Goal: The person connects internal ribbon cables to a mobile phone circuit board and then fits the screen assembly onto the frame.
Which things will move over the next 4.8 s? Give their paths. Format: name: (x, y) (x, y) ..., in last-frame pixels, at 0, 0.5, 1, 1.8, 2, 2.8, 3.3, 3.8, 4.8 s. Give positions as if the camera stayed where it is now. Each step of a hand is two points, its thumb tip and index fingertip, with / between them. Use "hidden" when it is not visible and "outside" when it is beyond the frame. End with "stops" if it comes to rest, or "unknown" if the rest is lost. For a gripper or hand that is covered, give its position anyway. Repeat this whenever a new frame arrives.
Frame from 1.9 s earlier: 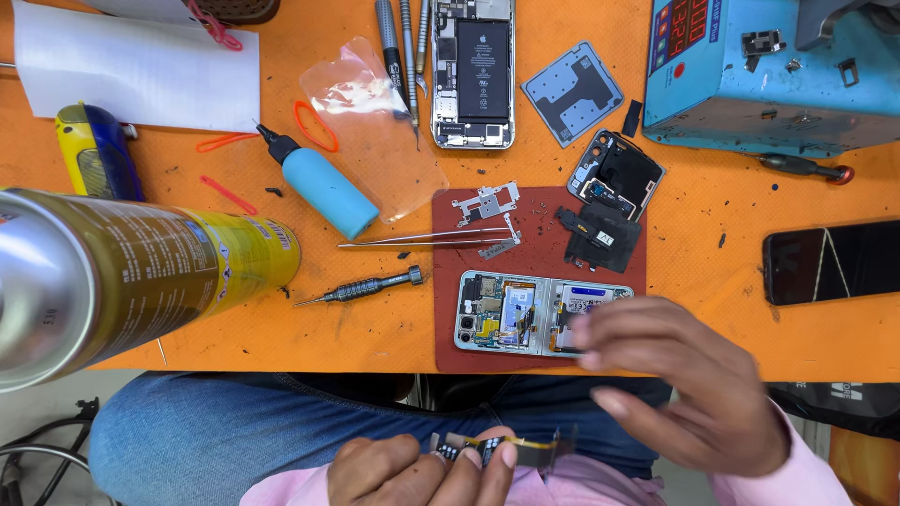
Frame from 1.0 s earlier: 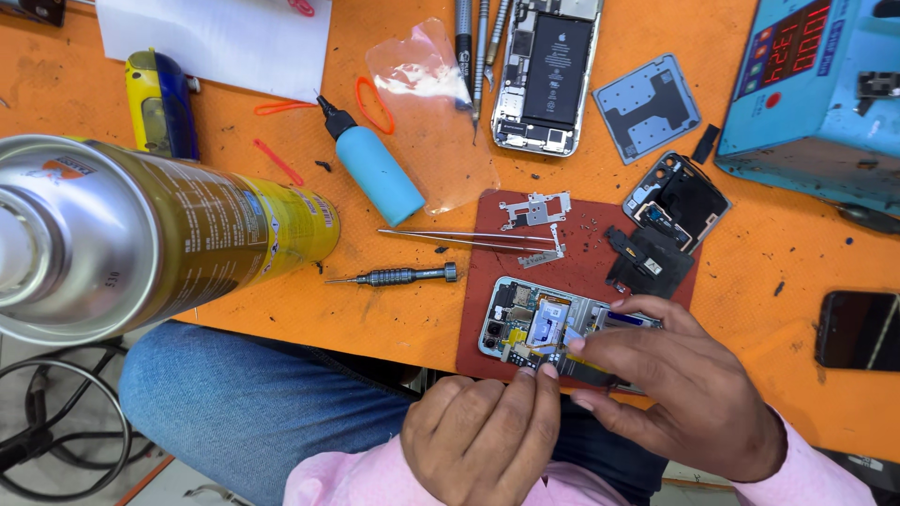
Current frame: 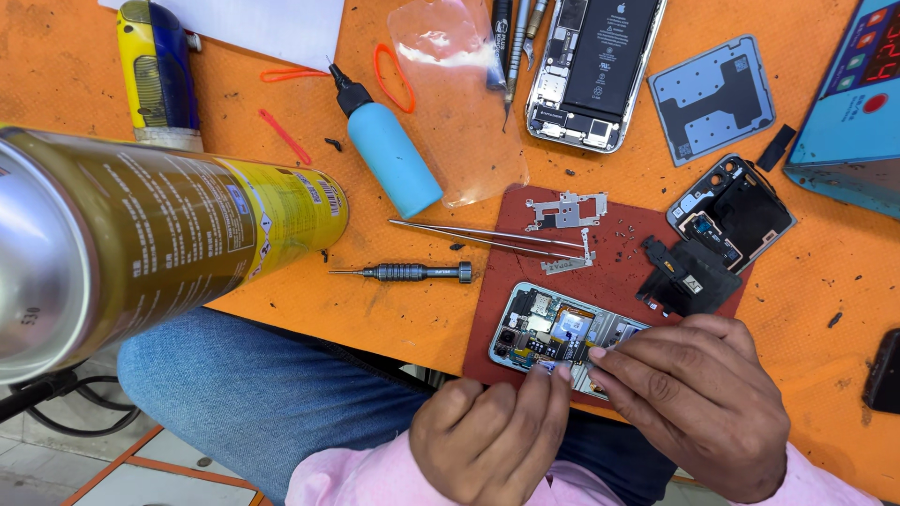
black and gold ribbon cable: (581, 368) (581, 363) (582, 357) (583, 356) (582, 357) (582, 354) stops
left hand: (536, 388)/(550, 368) (521, 379)/(522, 368) (507, 370)/(522, 357) (519, 368)/(525, 347) (519, 368)/(524, 345) (515, 362)/(523, 348) (508, 366)/(524, 346) (512, 362)/(531, 341) (533, 367)/(546, 340)

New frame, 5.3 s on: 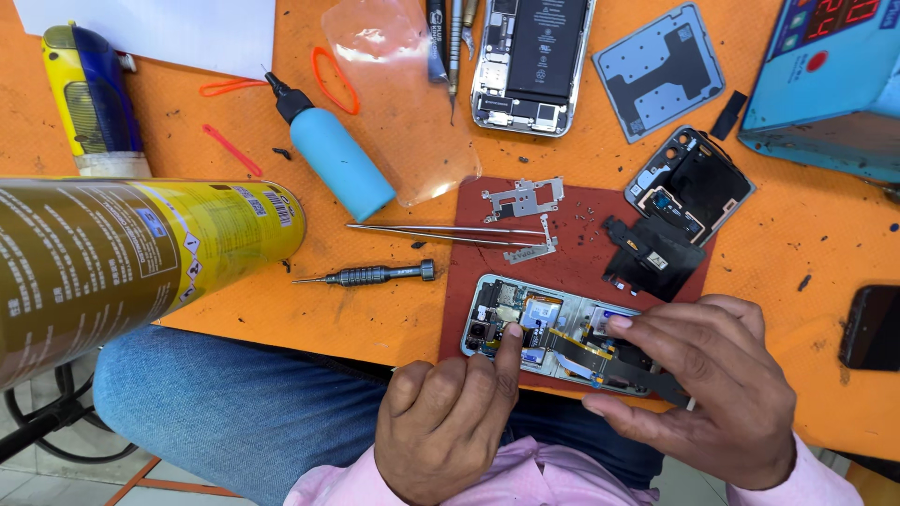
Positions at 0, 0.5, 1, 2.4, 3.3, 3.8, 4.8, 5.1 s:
black and gold ribbon cable: (585, 357) (589, 354) (593, 355) (632, 411) (655, 374) (667, 355) hidden hidden
left hand: (501, 367)/(511, 329) (554, 385)/(541, 388) (601, 389)/(580, 393) (605, 408)/(628, 394) (641, 391)/(670, 360) (635, 385)/(661, 352) (626, 381)/(668, 340) (627, 382)/(672, 343)
right hand: (586, 399)/(626, 319) (637, 381)/(667, 349) (636, 381)/(659, 339) (650, 388)/(647, 360) (586, 319)/(583, 295) (695, 338)/(696, 309) (647, 388)/(669, 370) (643, 387)/(669, 371)

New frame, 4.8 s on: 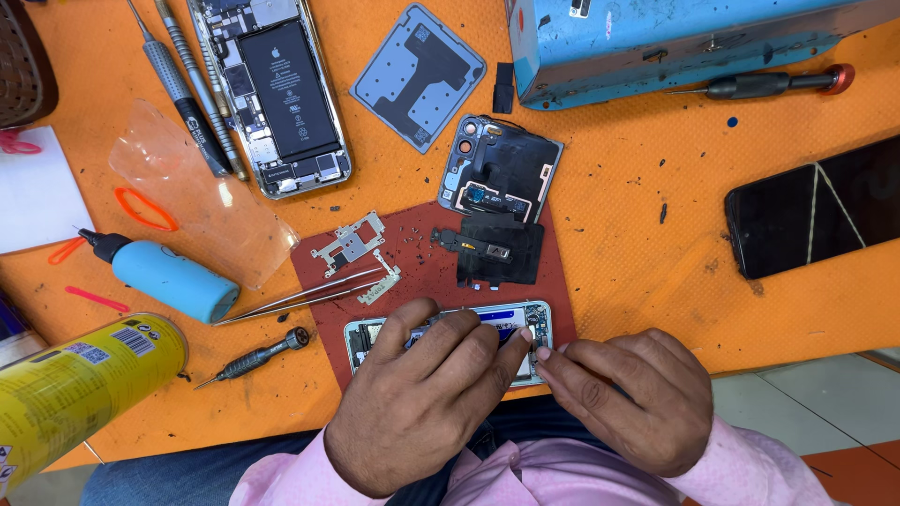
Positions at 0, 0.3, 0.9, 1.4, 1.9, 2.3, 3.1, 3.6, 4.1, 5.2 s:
black and gold ribbon cable: hidden hidden hidden hidden hidden hidden hidden hidden (512, 340) (497, 355)
left hand: (496, 385)/(520, 332) (496, 386)/(524, 334) (497, 386)/(525, 337) (499, 393)/(526, 334) (500, 395)/(525, 329) (493, 393)/(522, 332) (494, 393)/(527, 336) (498, 393)/(524, 333) (498, 394)/(531, 342) (482, 406)/(511, 364)
right hand: (544, 375)/(543, 356) (544, 375)/(546, 357) (546, 376)/(555, 359) (540, 375)/(557, 350) (530, 392)/(557, 323) (530, 389)/(561, 326) (529, 392)/(560, 327) (528, 390)/(558, 328) (535, 403)/(545, 274) (553, 380)/(527, 306)

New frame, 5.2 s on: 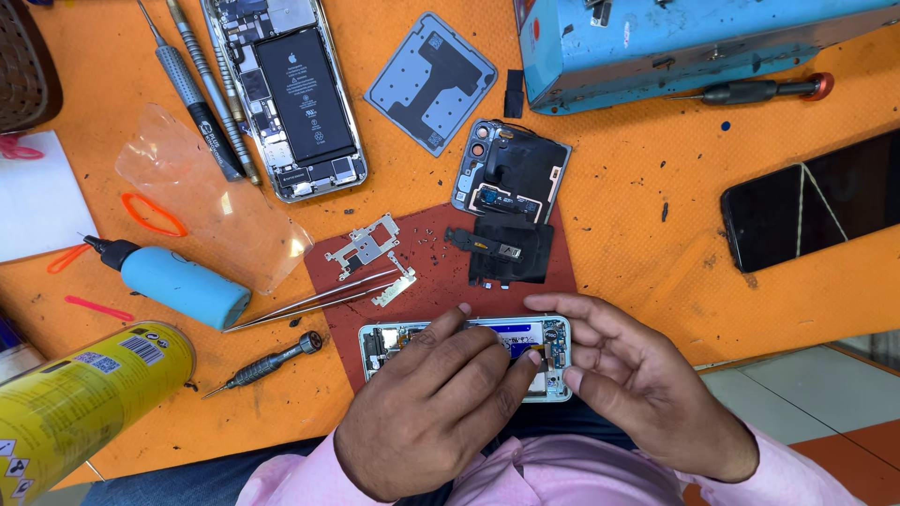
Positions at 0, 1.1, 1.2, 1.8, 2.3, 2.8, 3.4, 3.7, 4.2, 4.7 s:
right hand: (566, 375)/(536, 304) (553, 356)/(529, 311) (552, 355)/(529, 311) (553, 354)/(529, 314) (551, 351)/(531, 314) (553, 356)/(533, 314) (560, 359)/(535, 313) (554, 359)/(531, 315) stops

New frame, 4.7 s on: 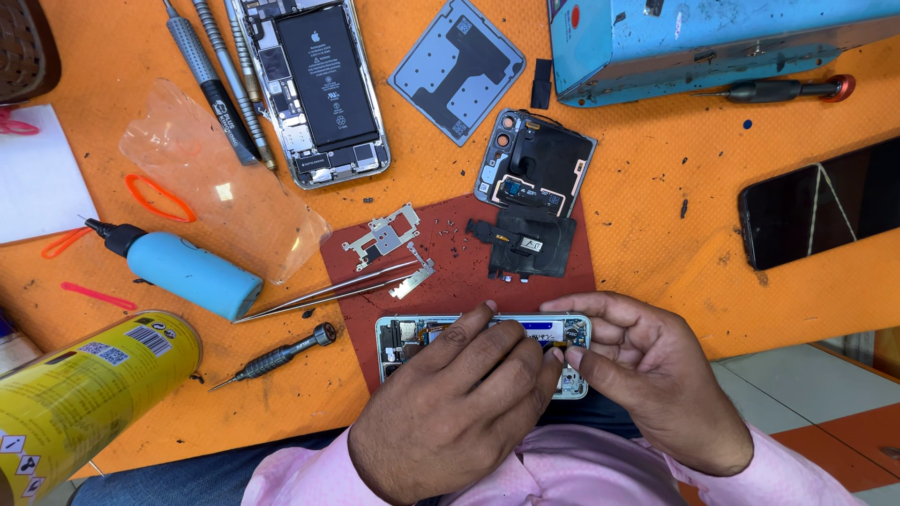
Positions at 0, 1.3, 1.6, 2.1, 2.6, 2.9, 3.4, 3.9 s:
left hand: (534, 410)/(552, 365) (534, 396)/(560, 358) (530, 401)/(557, 357) (533, 404)/(547, 364) (530, 406)/(549, 359) (535, 405)/(546, 365) (531, 408)/(546, 363) (556, 429)/(565, 372)
right hand: (570, 353)/(548, 310) (571, 367)/(546, 302) (568, 359)/(544, 305) (568, 362)/(550, 313) (573, 360)/(552, 310) (572, 358)/(556, 313) (573, 368)/(556, 307) (578, 371)/(562, 316)

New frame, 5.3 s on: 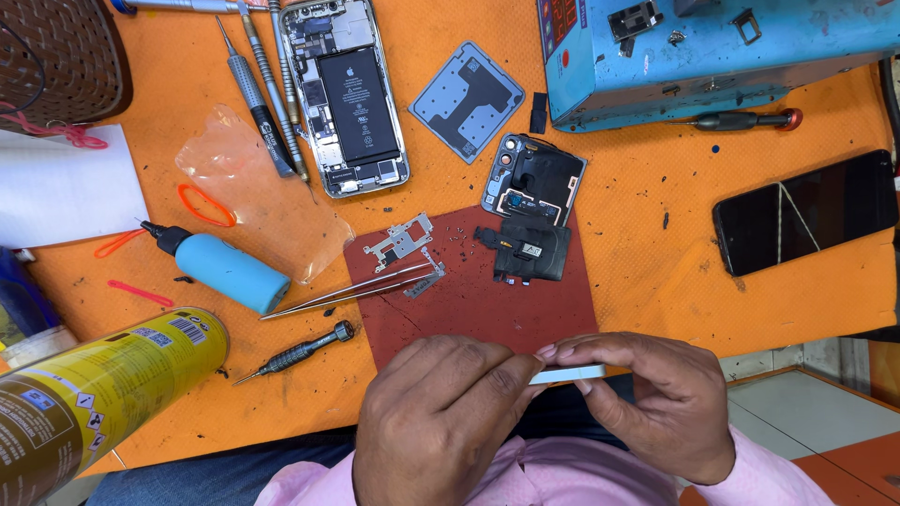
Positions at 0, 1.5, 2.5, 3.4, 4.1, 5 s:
opened light-blue flip phone: (513, 377) (501, 360) (490, 366) (484, 361) stops
black and gold ribbon cable: hidden (534, 370) (498, 378) (492, 369) stops
left hand: (539, 392)/(532, 359) (526, 362)/(518, 309) (452, 434)/(442, 413) (495, 404)/(483, 386) (484, 419)/(488, 393) (487, 411)/(481, 383)
right hand: (577, 383)/(569, 356) (585, 357)/(577, 321) (557, 416)/(564, 325) (536, 406)/(551, 348) (518, 383)/(517, 346) (518, 385)/(520, 347)

